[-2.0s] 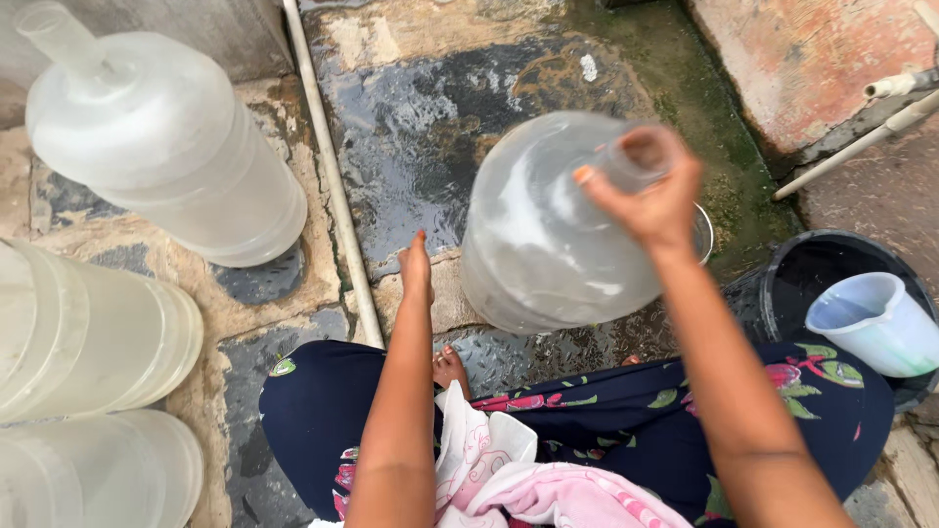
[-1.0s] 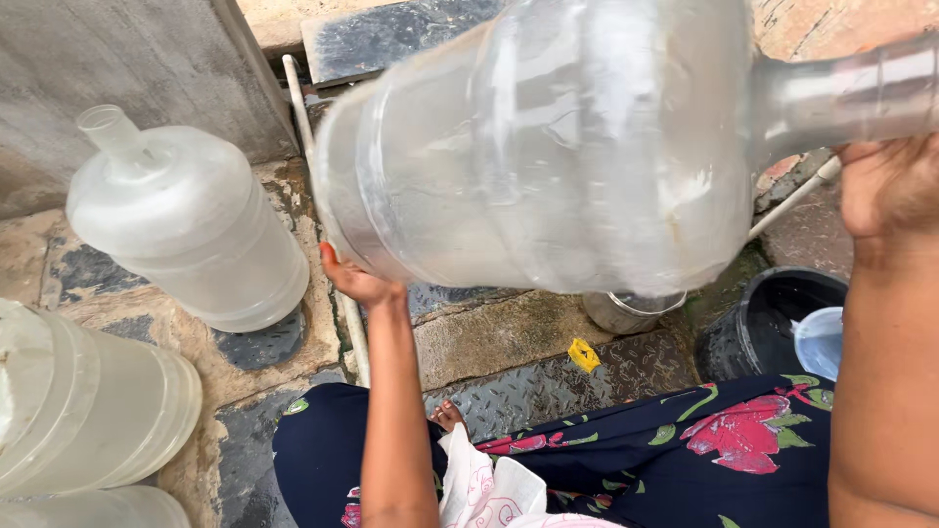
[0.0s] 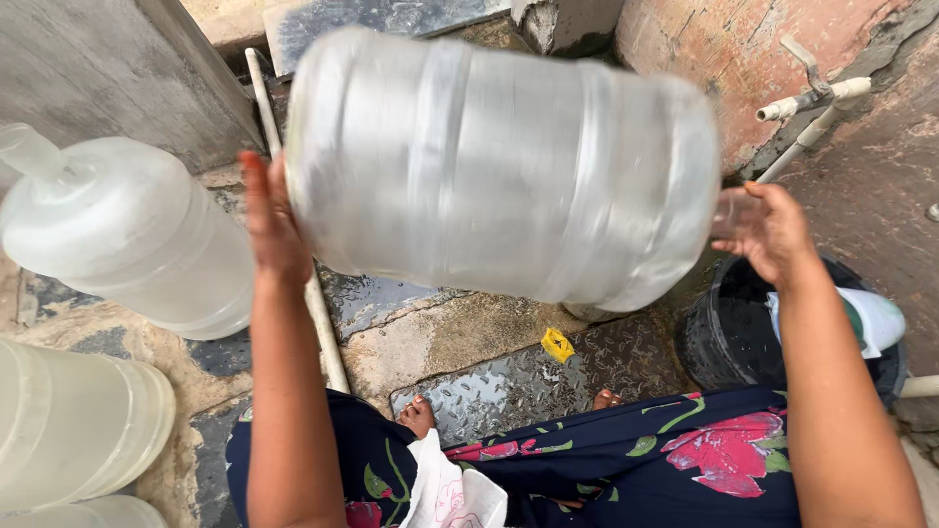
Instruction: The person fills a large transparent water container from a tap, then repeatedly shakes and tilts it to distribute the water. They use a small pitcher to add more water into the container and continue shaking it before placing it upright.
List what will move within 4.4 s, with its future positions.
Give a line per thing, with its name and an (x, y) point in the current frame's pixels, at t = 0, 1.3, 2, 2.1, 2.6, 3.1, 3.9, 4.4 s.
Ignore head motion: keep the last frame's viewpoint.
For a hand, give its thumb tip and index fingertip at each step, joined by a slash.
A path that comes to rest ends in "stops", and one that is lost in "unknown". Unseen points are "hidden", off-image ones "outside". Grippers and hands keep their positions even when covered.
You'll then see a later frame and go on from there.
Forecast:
large transparent water jug: (502, 173) (473, 177) (486, 261) (481, 200) (487, 255) (504, 131) (476, 125) (501, 266)
left hand: (246, 169)/(299, 148) (171, 201)/(270, 172) (324, 183)/(321, 207) (242, 178)/(277, 170) (328, 191)/(319, 210) (133, 194)/(241, 186) (120, 193)/(208, 188) (340, 183)/(348, 234)
right hand: (754, 183)/(717, 200) (709, 200)/(689, 208) (671, 234)/(651, 259) (714, 195)/(683, 212) (678, 232)/(658, 259) (813, 171)/(775, 165) (779, 193)/(751, 177) (690, 241)/(677, 256)

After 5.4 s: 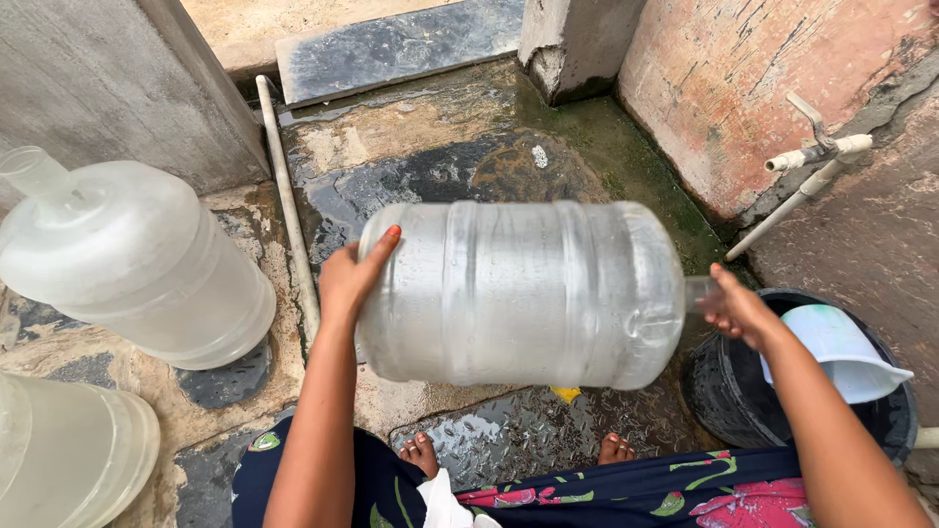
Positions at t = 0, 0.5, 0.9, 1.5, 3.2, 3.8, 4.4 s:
large transparent water jug: (521, 293) (536, 230) (524, 283) (505, 291) (715, 64) (640, 56) (643, 69)
left hand: (396, 235)/(363, 252) (365, 219)/(367, 208) (397, 243)/(371, 254) (364, 219)/(346, 238) outside (549, 248)/(566, 232) (532, 250)/(551, 236)
right hand: (715, 266)/(697, 304) (752, 244)/(721, 260) (731, 260)/(712, 283) (698, 280)/(680, 304) (583, 282)/(604, 256) (554, 246)/(575, 224) (542, 253)/(561, 232)

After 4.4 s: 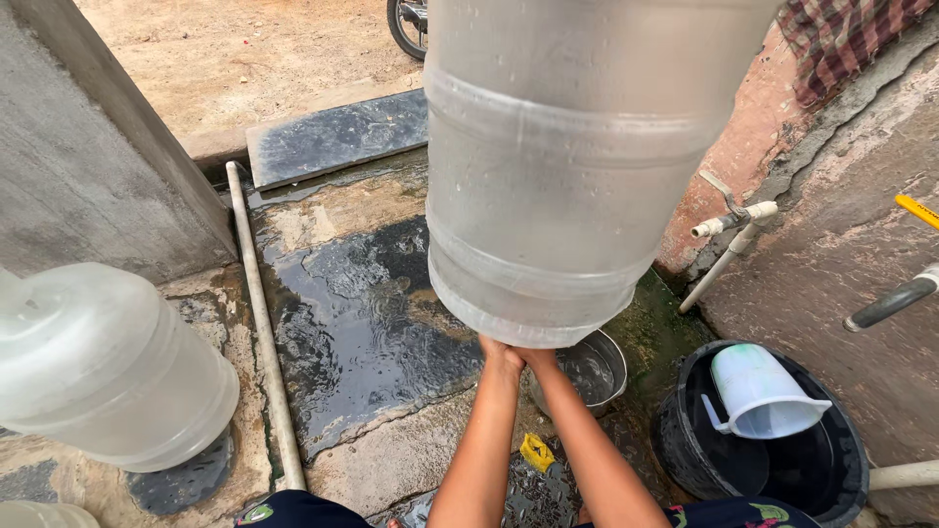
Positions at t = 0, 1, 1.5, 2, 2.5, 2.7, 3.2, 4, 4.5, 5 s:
large transparent water jug: (572, 147) (507, 136) (333, 199) (695, 171) (492, 232) (627, 246) (417, 268) (365, 229) (657, 185) (286, 212)
left hand: (494, 308)/(510, 294) (434, 301)/(453, 284) (245, 264)/(293, 223) (394, 262)/(407, 197) (313, 261)/(335, 223) (360, 273)/(396, 256) (274, 253)/(314, 232) (259, 270)/(312, 228) (397, 326)/(454, 258) (265, 269)/(318, 231)
right hand: (500, 312)/(516, 291) (497, 321)/(511, 297) (488, 345)/(498, 313) (560, 326)/(568, 286) (524, 307)/(543, 269) (529, 314)/(538, 281) (515, 346)/(530, 302) (497, 356)/(503, 320) (509, 343)/(523, 303) (505, 347)/(522, 294)

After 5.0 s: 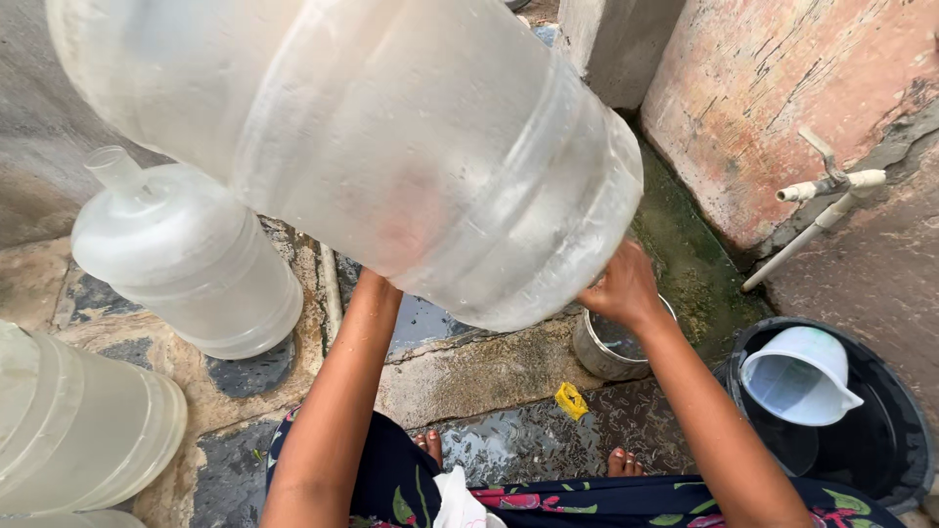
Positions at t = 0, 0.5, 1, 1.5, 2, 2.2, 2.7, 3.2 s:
large transparent water jug: (374, 132) (758, 140) (372, 127) (852, 59) (827, 87) (838, 59) (664, 36) (625, 136)
left hand: (353, 184)/(399, 155) (430, 173)/(490, 146) (368, 181)/(421, 153) (489, 253)/(528, 248) (546, 313)/(570, 301) (539, 300)/(563, 288) (536, 302)/(561, 295) (542, 313)/(570, 311)
right hand: (564, 282)/(587, 232) (576, 277)/(591, 239) (549, 278)/(579, 233) (616, 227)/(621, 192) (597, 232)/(612, 208) (611, 217)/(629, 189) (592, 193)/(617, 166) (556, 276)/(571, 250)

